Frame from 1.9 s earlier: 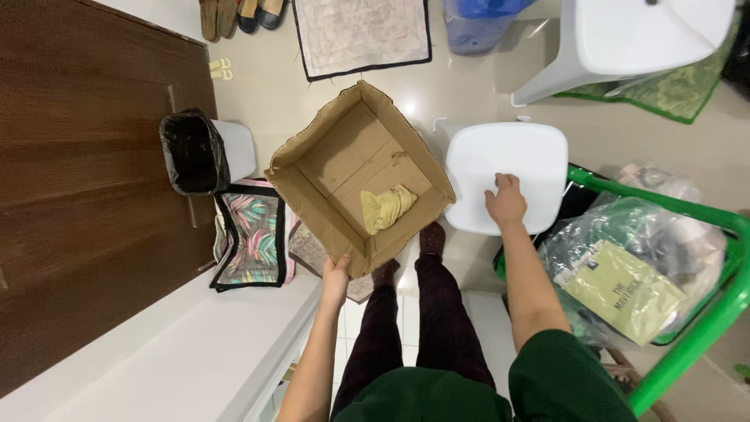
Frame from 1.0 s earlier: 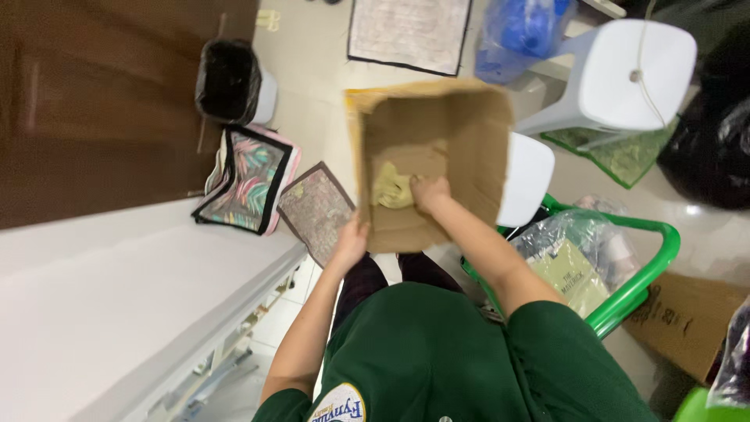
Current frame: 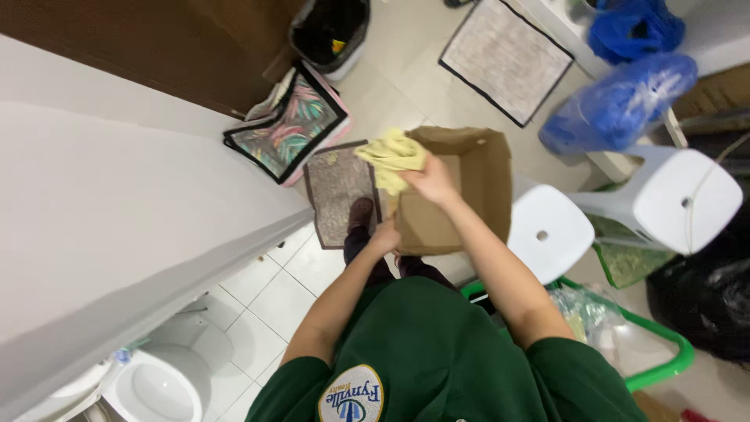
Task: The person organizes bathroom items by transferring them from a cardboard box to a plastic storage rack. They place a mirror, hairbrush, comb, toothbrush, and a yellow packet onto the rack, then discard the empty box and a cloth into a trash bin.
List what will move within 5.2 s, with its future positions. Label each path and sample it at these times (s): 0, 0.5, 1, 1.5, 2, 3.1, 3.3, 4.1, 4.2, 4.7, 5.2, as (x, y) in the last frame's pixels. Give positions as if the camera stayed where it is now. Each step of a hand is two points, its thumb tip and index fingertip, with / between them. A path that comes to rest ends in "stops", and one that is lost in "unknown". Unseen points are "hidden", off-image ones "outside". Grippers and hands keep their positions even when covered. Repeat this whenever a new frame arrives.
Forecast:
open cardboard box: (448, 191) (409, 160) (357, 116) (367, 137) (413, 97) (458, 175) (462, 176) (379, 122) (362, 114) (292, 105) (289, 114)
yellow rubber gloves: (391, 158) (282, 133) stops
left hand: (397, 227)/(399, 219) (359, 196)/(364, 185) (338, 193)/(340, 188) (362, 218)/(356, 205) (376, 184)/(376, 173) (391, 193)/(395, 180) (390, 202)/(390, 184) (330, 160)/(328, 157) (317, 149)/(317, 149) (258, 149)/(257, 142) (254, 164)/(252, 150)
right hand: (397, 169)/(399, 146) (355, 147)/(355, 132) (482, 150)/(484, 140) (511, 183)/(508, 174) (487, 189)/(501, 178) (484, 233)/(478, 240) (490, 232)/(485, 236) (418, 175)/(418, 172) (400, 157)/(406, 157) (343, 77)/(351, 81) (335, 61)/(338, 69)

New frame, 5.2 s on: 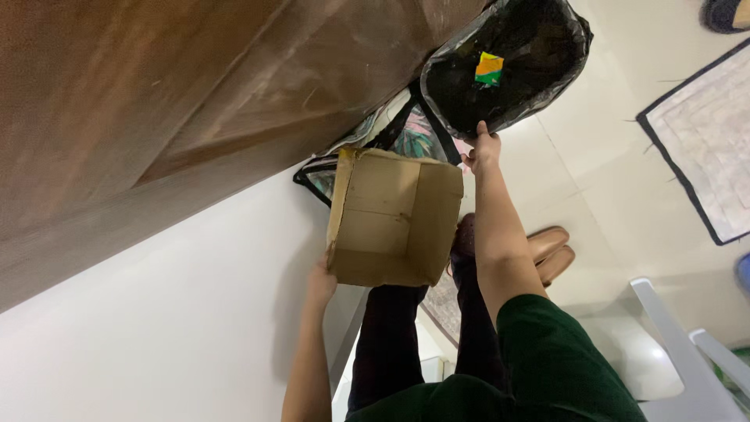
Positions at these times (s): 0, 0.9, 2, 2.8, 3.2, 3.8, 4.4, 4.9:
open cardboard box: (393, 218) (499, 140) (516, 85) (518, 99) stops
trash bin with black liner: (504, 64) (710, 105) (709, 32) outside stops
left hand: (329, 271)/(329, 245) (407, 158)/(413, 137) (450, 120)/(442, 101) (459, 190)/(456, 177) (584, 253)/(589, 238) outside outside outside
right hand: (480, 122)/(479, 126) (666, 161)/(667, 158) (667, 82)/(706, 76) (617, 172)/(611, 172) (701, 292)/(699, 285) outside outside outside

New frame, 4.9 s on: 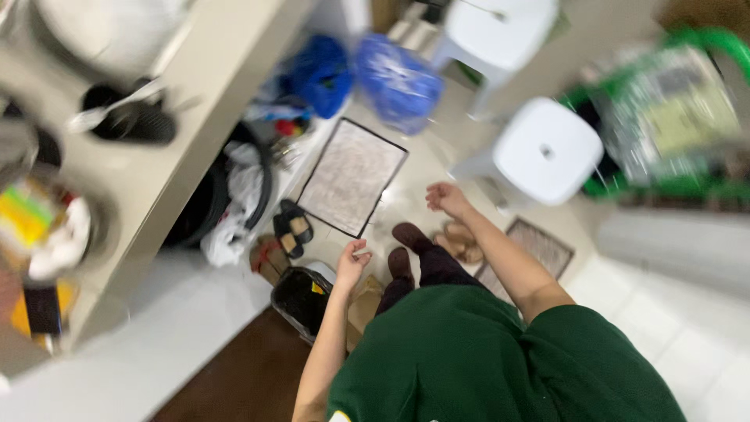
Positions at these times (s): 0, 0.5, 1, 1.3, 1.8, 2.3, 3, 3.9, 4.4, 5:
green platform cart: (656, 117) (656, 117) (656, 117) (656, 117) (656, 117) (664, 105) (686, 78) (682, 113) stops
clear plastic bag of items: (666, 114) (666, 114) (666, 114) (666, 114) (666, 114) (676, 109) (685, 96) (690, 115) stops
left hand: (368, 254)/(365, 240) (424, 272)/(423, 264) (502, 284)/(493, 285) (534, 276)/(532, 272) (639, 118)/(645, 105) (735, 78)/outside (737, 93)/(738, 71) (744, 64)/outside (543, 122)/(527, 108) (517, 136)/(500, 132)
right hand: (428, 196)/(425, 190) (511, 275)/(502, 275) (528, 315)/(526, 312) (592, 312)/(584, 319) (683, 224)/(672, 223) outside outside outside (609, 186)/(612, 192) (582, 175)/(570, 181)

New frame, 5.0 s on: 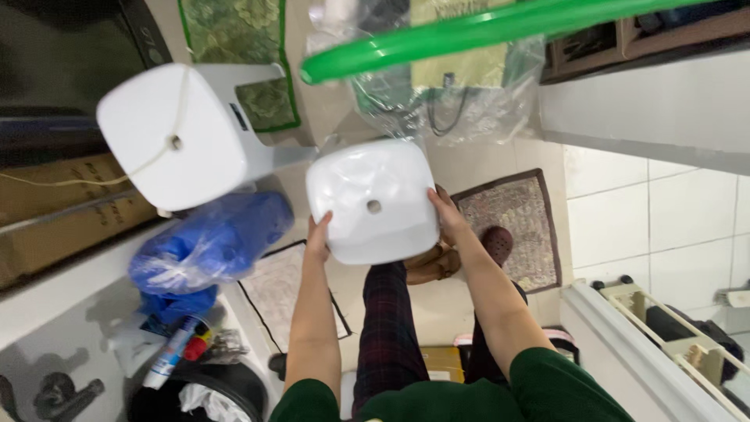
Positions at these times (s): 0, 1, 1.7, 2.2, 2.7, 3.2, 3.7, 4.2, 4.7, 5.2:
white plastic stool: (374, 205) (514, 167) (532, 171) (532, 171) (532, 171) (532, 171) hidden hidden hidden hidden
left hand: (331, 213)/(321, 208) (465, 199)/(441, 180) (525, 311)/(527, 287) (703, 335)/(690, 316) outside outside outside outside outside outside
right hand: (428, 191)/(432, 185) (569, 153)/(590, 134) (605, 390)/(604, 380) (722, 411)/(713, 401) outside outside outside outside outside outside

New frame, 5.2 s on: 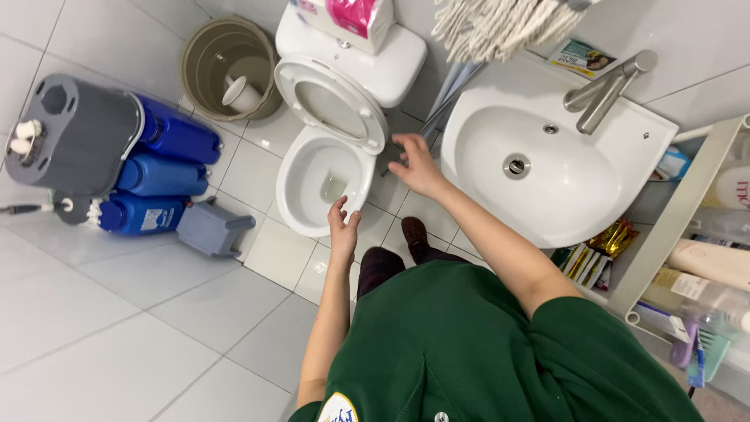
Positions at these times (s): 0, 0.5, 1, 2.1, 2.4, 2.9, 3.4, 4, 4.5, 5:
dark green sachet: (582, 57) (582, 57) (592, 66) (292, 212) (242, 221) (95, 223) (20, 203) outside outside outside
left hand: (357, 213)/(346, 198) (391, 171)/(392, 154) (407, 174)/(411, 159) (289, 223)/(294, 219) (244, 232)/(249, 230) (154, 231)/(139, 226) (80, 243)/(68, 239) (51, 211)/(47, 208) (77, 214)/(80, 212) (77, 209)/(80, 207)
right hand: (390, 167)/(394, 137) (504, 113)/(511, 100) (549, 77)/(560, 65) (315, 197)/(315, 191) (263, 206)/(259, 197) (123, 202)/(121, 200) (48, 183)/(47, 183) outside outside outside

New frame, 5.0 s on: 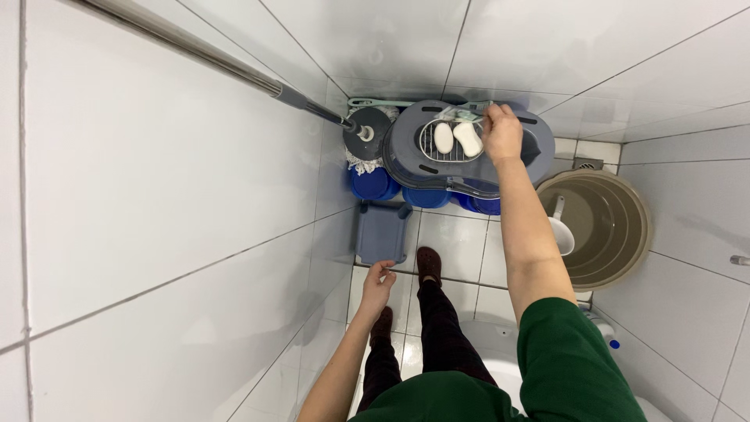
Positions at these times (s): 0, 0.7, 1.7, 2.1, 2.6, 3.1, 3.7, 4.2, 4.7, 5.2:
dark green sachet: (462, 114) (467, 117) (474, 148) (456, 150) (461, 154) stops
left hand: (394, 273)/(394, 263) (422, 204)/(420, 191) (405, 212)/(401, 199) (387, 228)/(383, 215) (438, 315)/(444, 291) outside (476, 421)/(494, 396) (379, 258)/(376, 233) (352, 177)/(346, 163) (354, 189)/(352, 180)
right hand: (486, 118)/(485, 114) (488, 114)/(486, 112) (485, 173)/(470, 151) (484, 168)/(479, 129) (462, 345)/(480, 315) outside outside (398, 312)/(408, 286) (374, 110)/(379, 100) (397, 106)/(395, 103)

